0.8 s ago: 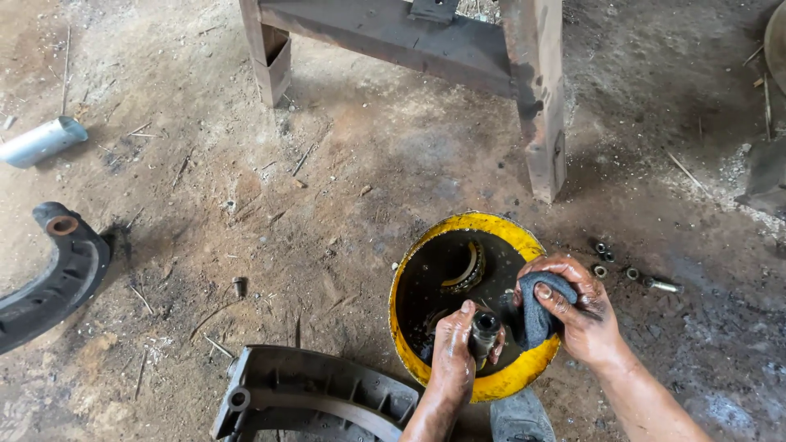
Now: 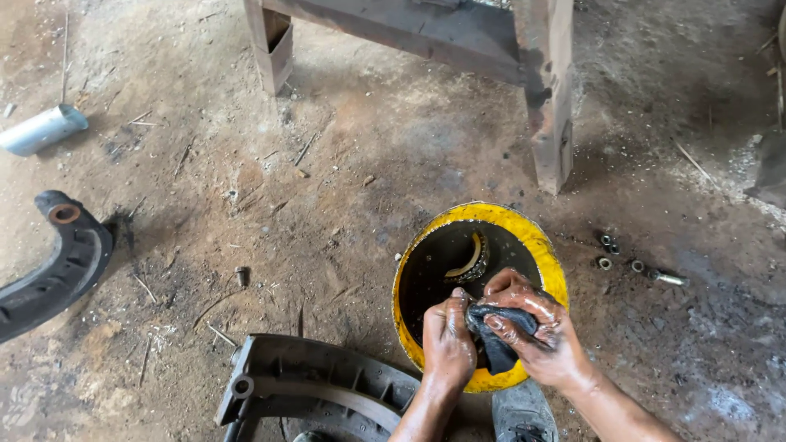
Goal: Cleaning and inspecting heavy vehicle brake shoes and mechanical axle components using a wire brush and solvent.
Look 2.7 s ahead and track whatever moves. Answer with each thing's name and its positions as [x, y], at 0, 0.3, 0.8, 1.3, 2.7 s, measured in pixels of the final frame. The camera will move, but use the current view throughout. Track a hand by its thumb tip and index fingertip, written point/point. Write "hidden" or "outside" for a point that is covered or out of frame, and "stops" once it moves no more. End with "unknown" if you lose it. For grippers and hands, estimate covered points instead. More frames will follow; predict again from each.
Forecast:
cylindrical steel axle part: [474, 324] [484, 332] [476, 325] [468, 319] [456, 276]
dark grey cleaning rag: [501, 333] [512, 318] [504, 341] [520, 303] hidden
left hand: [456, 292]/[469, 330] [464, 298]/[472, 334] [461, 297]/[485, 321] [449, 281]/[477, 302] [432, 253]/[463, 258]
right hand: [486, 318]/[488, 312] [498, 297]/[499, 294] [489, 332]/[483, 311] [515, 280]/[512, 275] [485, 248]/[475, 244]

